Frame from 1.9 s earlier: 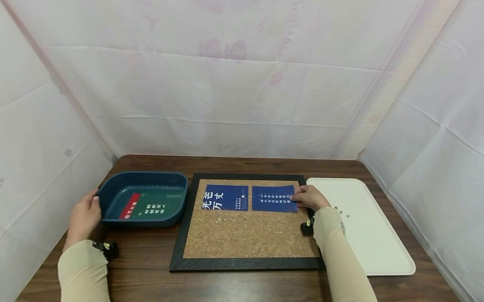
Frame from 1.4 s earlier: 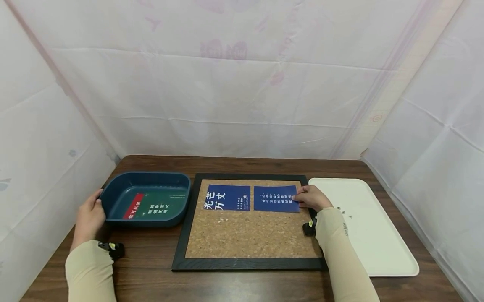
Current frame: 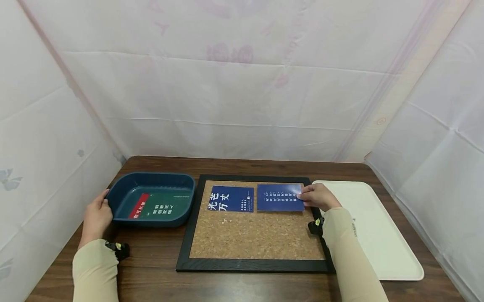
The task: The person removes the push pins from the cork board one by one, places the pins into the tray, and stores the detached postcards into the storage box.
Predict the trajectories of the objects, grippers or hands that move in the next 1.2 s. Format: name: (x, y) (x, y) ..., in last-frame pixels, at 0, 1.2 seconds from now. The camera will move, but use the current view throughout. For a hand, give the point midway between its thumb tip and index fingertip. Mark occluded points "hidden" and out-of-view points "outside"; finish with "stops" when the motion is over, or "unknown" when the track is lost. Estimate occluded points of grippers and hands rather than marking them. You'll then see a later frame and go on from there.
blue postcard with two lines of small white text: (280, 198) (252, 190)
right hand: (292, 197) (267, 187)

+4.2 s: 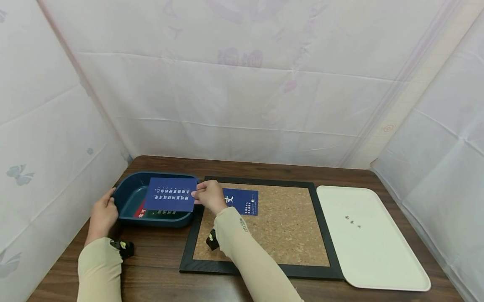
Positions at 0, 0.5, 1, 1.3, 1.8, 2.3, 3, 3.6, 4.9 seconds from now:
blue postcard with two lines of small white text: (171, 194) (165, 198) (168, 200) (167, 201) (166, 202) (166, 203) (166, 203) (165, 203) (164, 209)
right hand: (186, 192) (181, 194) (178, 196) stops

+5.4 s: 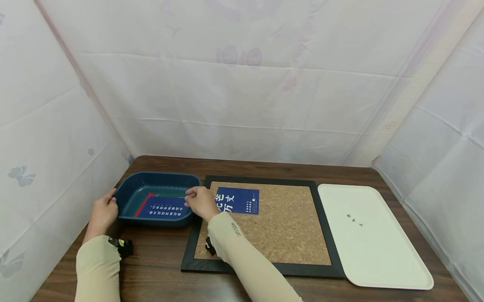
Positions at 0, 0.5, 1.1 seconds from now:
left hand: (105, 192) (109, 191) (120, 185)

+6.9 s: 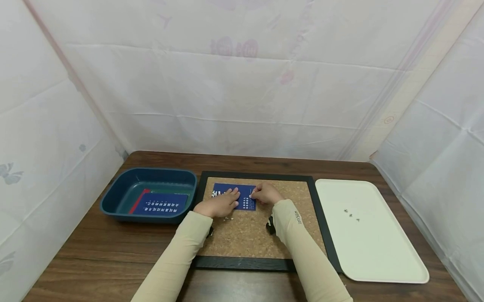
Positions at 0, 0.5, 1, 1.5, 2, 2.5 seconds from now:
small push pin: (250, 196) (250, 196) (250, 196) (252, 197) (256, 198) (268, 196)
right hand: (246, 198) (246, 198) (246, 198) (247, 199) (252, 200) (266, 199)

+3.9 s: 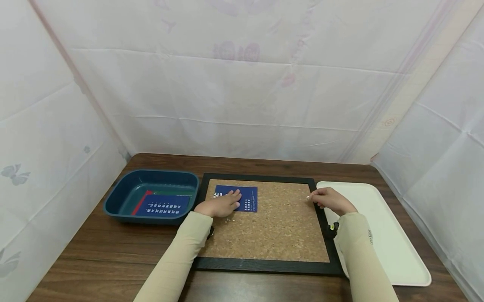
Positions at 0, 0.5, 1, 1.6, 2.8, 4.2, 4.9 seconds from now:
small push pin: (309, 197) (320, 199) (330, 201) (340, 205) (344, 208) stops
right hand: (304, 199) (316, 201) (326, 203) (336, 208) (343, 212) (341, 208) (325, 196)

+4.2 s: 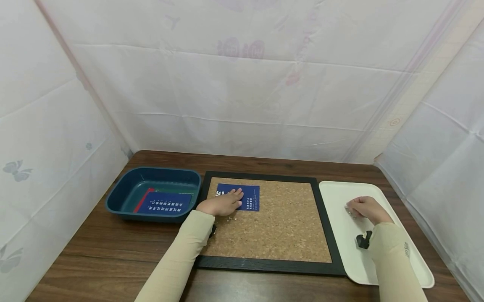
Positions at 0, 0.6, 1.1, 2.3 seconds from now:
right hand: (344, 208) (328, 196) (313, 190) (275, 191)

